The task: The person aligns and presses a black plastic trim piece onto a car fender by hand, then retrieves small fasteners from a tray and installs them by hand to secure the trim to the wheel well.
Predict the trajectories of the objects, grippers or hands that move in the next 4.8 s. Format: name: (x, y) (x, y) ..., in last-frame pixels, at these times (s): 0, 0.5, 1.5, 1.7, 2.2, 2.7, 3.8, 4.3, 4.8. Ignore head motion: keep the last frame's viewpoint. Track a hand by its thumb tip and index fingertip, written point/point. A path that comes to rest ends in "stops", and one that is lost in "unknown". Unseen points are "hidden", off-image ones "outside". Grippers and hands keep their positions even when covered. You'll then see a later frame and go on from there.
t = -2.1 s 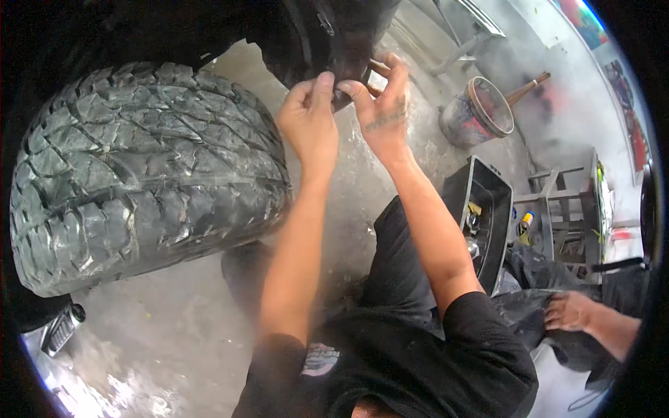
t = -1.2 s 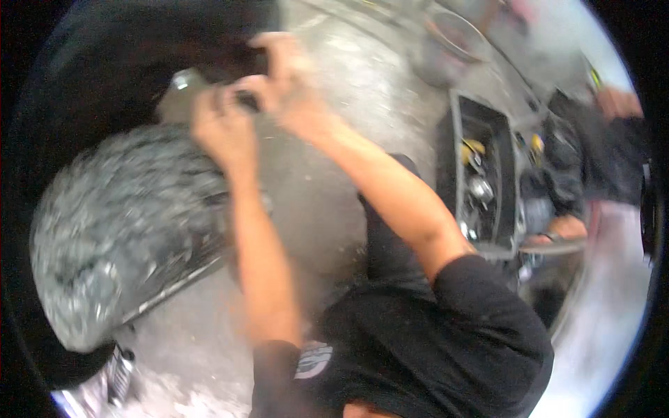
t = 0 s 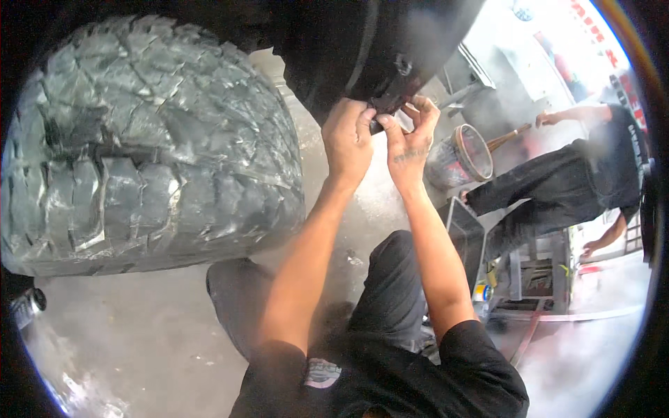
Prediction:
black plastic bumper trim: (387, 47) (404, 36) outside outside outside outside hidden outside outside
gray plastic parts tray: (467, 240) (467, 240) (467, 240) (467, 240) (467, 240) (467, 240) (467, 240) (442, 273) (442, 273)
left hand: (368, 110)/(366, 109) (419, 92)/(371, 45) (464, 29)/outside outside unknown
right hand: (382, 116)/(416, 97) (392, 114)/(432, 94) (384, 124)/(414, 94) (385, 118)/(422, 89) (475, 71)/(513, 40) unknown

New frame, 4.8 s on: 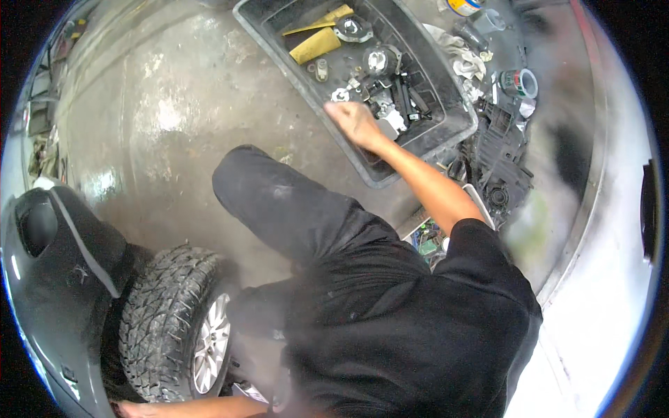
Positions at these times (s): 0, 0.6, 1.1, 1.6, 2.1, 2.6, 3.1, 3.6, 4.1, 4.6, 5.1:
gray plastic parts tray: (358, 78) (348, 68) stops
curled yellow sandpaper sheet: (315, 45) (315, 45) (315, 45) (315, 45) (315, 45) (315, 45) (314, 34) (330, 1) stops
right hand: (329, 107)/(332, 107) (336, 68)/(335, 61) (345, 68)/(340, 63) (345, 69)/(340, 63) (356, 65)/(353, 62) (340, 70)/(333, 64) (339, 50)/(333, 39) (345, 53)/(341, 46) (356, 89)/(356, 88) (323, 37)/(324, 39) (323, 44)/(315, 37)

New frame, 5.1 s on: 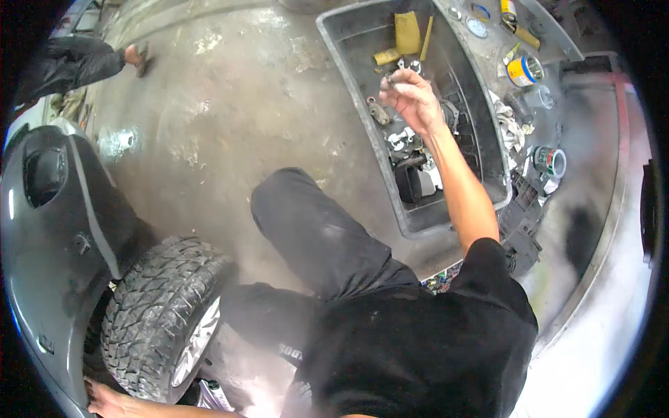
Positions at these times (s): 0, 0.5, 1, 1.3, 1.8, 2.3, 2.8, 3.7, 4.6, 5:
black plastic bumper trim: (63, 256) (64, 245) (63, 358) (79, 391) (86, 399) (84, 399) (76, 400) (73, 399) (71, 398) (77, 400)
small metal screw: (390, 82) (237, 139) (105, 351) (92, 394) (85, 396) (87, 389) (77, 394) (76, 386) stops
left hand: (81, 405)/(68, 388) (83, 400)/(71, 385) (85, 397)/(87, 391) (80, 392)/(81, 388) (88, 394)/(74, 383) (93, 390)/(85, 388) (81, 393)/(77, 390) (81, 388)/(73, 382) (76, 382)/(71, 378) (75, 385)/(71, 384)
right hand: (398, 86)/(392, 77) (257, 149)/(243, 130) (114, 354)/(102, 349) (98, 396)/(90, 393) (92, 398)/(85, 397) (92, 394)/(89, 395) unknown

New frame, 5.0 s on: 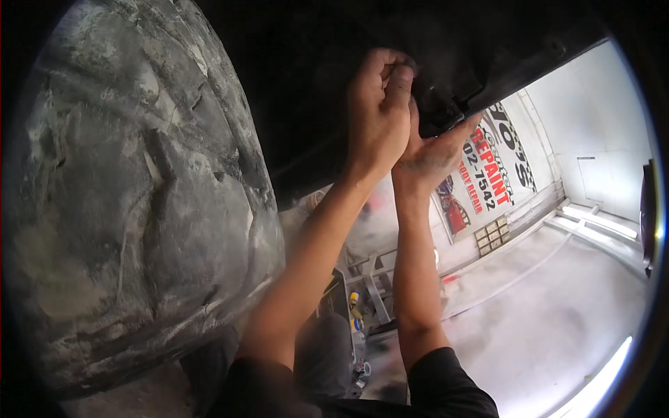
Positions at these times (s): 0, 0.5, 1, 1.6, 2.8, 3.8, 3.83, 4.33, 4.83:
black plastic bumper trim: (439, 117) (444, 114) (444, 116) (453, 121) (447, 123) stops
small metal screw: (412, 65) (419, 70) (422, 84) hidden hidden hidden hidden hidden hidden
left hand: (407, 71)/(410, 69) (416, 77)/(417, 72) (415, 89)/(418, 85) (434, 114)/(436, 107) (431, 119)/(434, 107) (426, 126)/(432, 113) (425, 125)/(431, 113) (433, 117)/(435, 108) (431, 118)/(437, 109)
right hand: (411, 99)/(483, 97) (406, 90)/(477, 101) (410, 94)/(479, 103) (423, 106)/(464, 97) (411, 105)/(479, 107) (416, 109)/(481, 107) (415, 109)/(481, 107) (414, 106)/(480, 106) (410, 105)/(480, 107)

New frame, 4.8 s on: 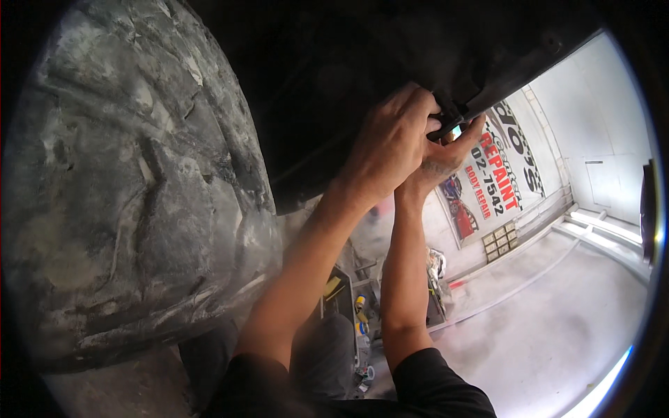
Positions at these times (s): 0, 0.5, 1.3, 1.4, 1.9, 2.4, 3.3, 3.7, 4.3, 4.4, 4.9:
black plastic bumper trim: (448, 125) (448, 127) (441, 128) (438, 125) (439, 124) (439, 126) stops
left hand: (431, 121)/(436, 112) (429, 119)/(431, 114) stops
right hand: (411, 108)/(482, 109) (413, 110)/(480, 111) (416, 111)/(474, 108) (415, 110)/(474, 107) (413, 109)/(475, 107) (412, 109)/(475, 107) (412, 110)/(473, 107) (412, 110)/(473, 107) (408, 114)/(467, 111) stops

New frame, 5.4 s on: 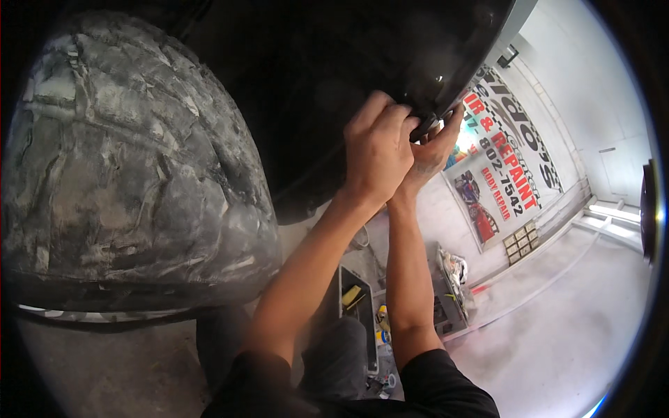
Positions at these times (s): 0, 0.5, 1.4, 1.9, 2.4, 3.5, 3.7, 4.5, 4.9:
black plastic bumper trim: (425, 126) (418, 133) (424, 125) (424, 125) (424, 125) (414, 134) (406, 133) (405, 167) (404, 169)
left hand: (409, 119)/(409, 112) (401, 127)/(402, 120) (407, 120)/(408, 112) (410, 119)/(410, 113) (410, 120)/(409, 114) (394, 125)/(394, 115) (395, 122)/(391, 113) (403, 105)/(389, 84) (393, 106)/(381, 86)
right hand: (402, 114)/(457, 104) (394, 118)/(455, 106) (402, 115)/(459, 103) (401, 113)/(459, 102) (404, 114)/(458, 102) (393, 123)/(450, 109) (384, 122)/(443, 107) (383, 131)/(380, 126) (385, 124)/(385, 121)

